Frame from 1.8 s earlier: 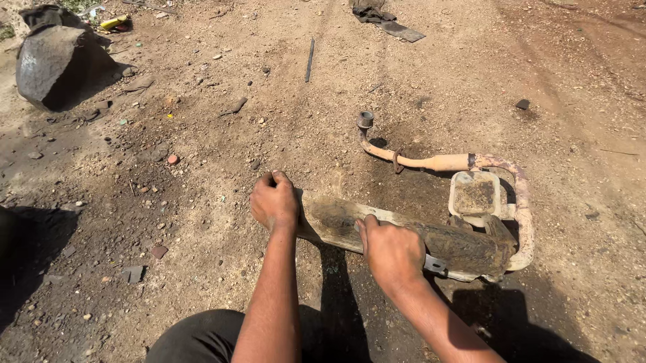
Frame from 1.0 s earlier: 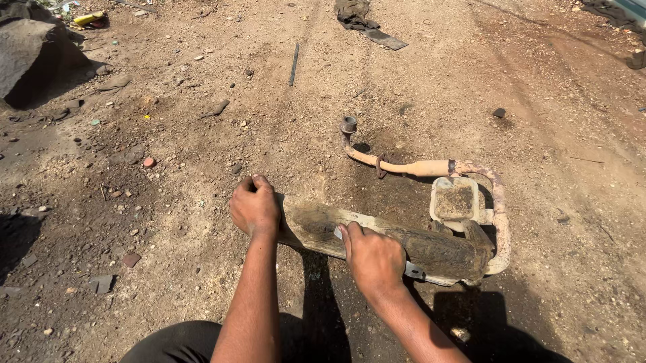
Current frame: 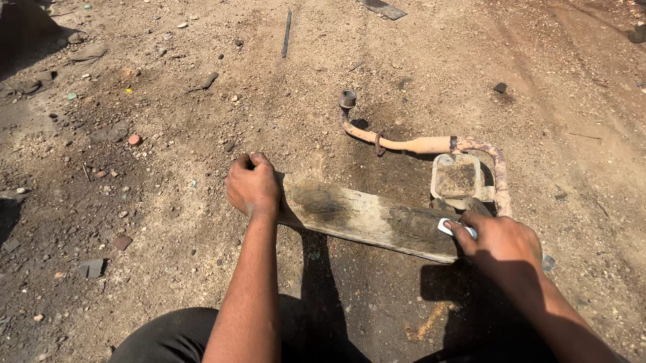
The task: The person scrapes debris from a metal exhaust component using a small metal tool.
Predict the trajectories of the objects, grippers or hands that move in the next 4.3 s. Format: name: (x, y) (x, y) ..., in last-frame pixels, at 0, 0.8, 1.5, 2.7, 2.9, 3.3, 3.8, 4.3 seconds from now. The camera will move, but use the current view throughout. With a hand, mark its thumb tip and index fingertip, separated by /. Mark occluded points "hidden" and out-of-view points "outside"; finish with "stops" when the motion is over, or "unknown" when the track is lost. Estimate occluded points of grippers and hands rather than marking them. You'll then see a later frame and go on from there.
flat metal scraper blade: (493, 243) (460, 238) (504, 227) (453, 198) (490, 211) (470, 203) (474, 200) (491, 204)
left hand: (256, 158)/(258, 165) (257, 152)/(253, 158) (257, 153)/(258, 160) (259, 153)/(254, 158) (261, 153)/(251, 157) (259, 157)/(256, 160) (259, 151)/(253, 154) (259, 151)/(251, 154)
right hand: (453, 227)/(464, 221) (414, 238)/(428, 228) (452, 212)/(467, 215) (416, 192)/(420, 198) (449, 199)/(458, 212) (430, 196)/(438, 200) (438, 196)/(451, 209) (445, 199)/(457, 211)

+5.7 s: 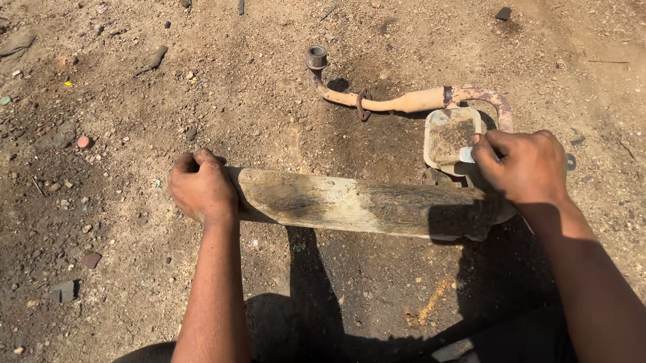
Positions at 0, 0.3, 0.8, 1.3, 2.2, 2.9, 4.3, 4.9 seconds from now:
flat metal scraper blade: (517, 158) (544, 166) (554, 236) (549, 258) (554, 244) (556, 238) (561, 219) (574, 230)
rusty exhaust muffler with curved pipe: (367, 206) (367, 205) (347, 203) (352, 203) (356, 202) (358, 203) (354, 208) (359, 204)
left hand: (199, 150)/(193, 155) (202, 152)/(219, 161) (190, 162)/(200, 163) (194, 166)/(207, 168) (202, 162)/(202, 161) (201, 158)/(204, 162) (200, 168)/(210, 168) (202, 157)/(198, 158)
right hand: (480, 142)/(484, 154) (512, 157)/(520, 160) (515, 229)/(517, 220) (507, 235)/(509, 234) (513, 229)/(511, 224) (505, 223)/(515, 226) (534, 193)/(534, 200) (552, 219)/(548, 207)

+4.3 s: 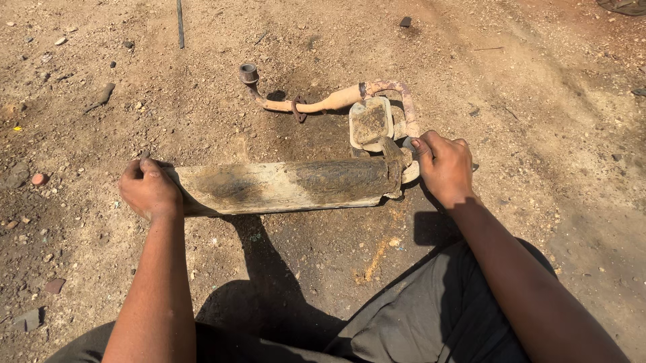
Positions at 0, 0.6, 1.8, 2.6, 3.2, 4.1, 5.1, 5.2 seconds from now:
flat metal scraper blade: (441, 155) (458, 165) (453, 176) (445, 164) (431, 189) (436, 201) (439, 199) (438, 206)
left hand: (148, 163)/(158, 163) (148, 152)/(146, 155) (151, 151)/(145, 156) (149, 155)/(155, 157) (148, 154)/(157, 157) (148, 163)/(141, 163) (150, 170)/(141, 185) (150, 170)/(143, 185)
right hand: (418, 138)/(422, 146) (440, 159)/(439, 152) (421, 154)/(428, 159) (418, 171)/(421, 166) (416, 192)/(415, 190) (429, 217)/(421, 217) (409, 178)/(420, 190) (407, 186)/(417, 205)

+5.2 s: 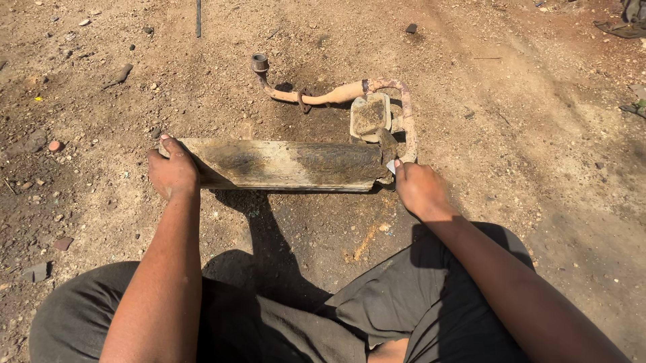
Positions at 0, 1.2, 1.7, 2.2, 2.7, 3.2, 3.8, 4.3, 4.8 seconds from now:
flat metal scraper blade: (420, 186) (411, 178) (392, 208) (389, 216) (383, 199) (391, 209) (393, 207) (516, 163) (393, 195)
right hand: (393, 166)/(402, 186) (390, 162)/(398, 167) (374, 185)/(375, 199) (382, 187)/(375, 197) (383, 169)/(375, 167) (380, 181)/(377, 190) (382, 178)/(379, 191) (556, 108)/(534, 137) (375, 176)/(378, 182)

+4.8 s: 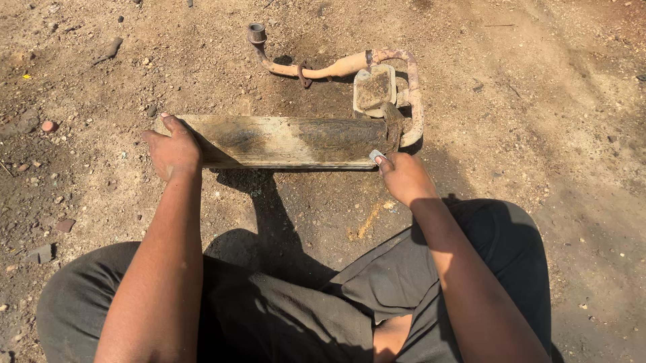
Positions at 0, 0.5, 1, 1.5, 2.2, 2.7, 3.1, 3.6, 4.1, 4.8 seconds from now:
flat metal scraper blade: (398, 182) (390, 189) (382, 193) (393, 196) (382, 193) (367, 202) (396, 133) (355, 200) (364, 201) (358, 199)
rusty exhaust muffler with curved pipe: (297, 141) (297, 146) (296, 150) (295, 156) (299, 156) (297, 149) stops
left hand: (167, 115)/(141, 133) (169, 117)/(154, 135) (173, 127)/(145, 144) (187, 140)/(151, 148) (230, 152)/(193, 156) (370, 213)/(379, 231) (382, 175)/(389, 183) (355, 209)/(366, 222) (356, 175)/(363, 189) (358, 173)/(364, 173)
right hand: (379, 162)/(382, 169) (374, 169)/(377, 171) (357, 172)/(364, 179) (373, 176)/(377, 183) (370, 171)/(367, 188) (365, 178)/(355, 184) (409, 104)/(392, 113) (361, 184)/(350, 192) (362, 179)/(356, 190) (364, 172)/(355, 175)

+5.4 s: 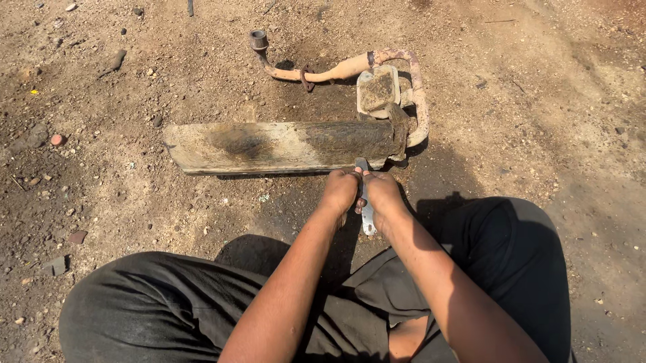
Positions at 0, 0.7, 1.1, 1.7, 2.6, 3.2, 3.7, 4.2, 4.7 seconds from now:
flat metal scraper blade: (365, 196) (367, 190) (360, 208) (361, 199) (363, 204) (367, 202) (377, 200) (383, 186) (376, 193)
left hand: (360, 170)/(363, 181) (358, 161)/(363, 170) (354, 173)/(359, 178) (353, 169)/(358, 176) (354, 179)/(357, 183) (361, 179)/(364, 178) (370, 178)/(374, 177) (382, 158)/(386, 152) (371, 174)/(374, 173)
right hand: (364, 170)/(356, 179) (362, 161)/(358, 173) (359, 177)/(349, 186) (359, 172)/(350, 182) (363, 181)/(353, 191) (370, 178)/(359, 180) (378, 175)/(373, 177) (386, 156)/(379, 159) (378, 169)/(370, 173)

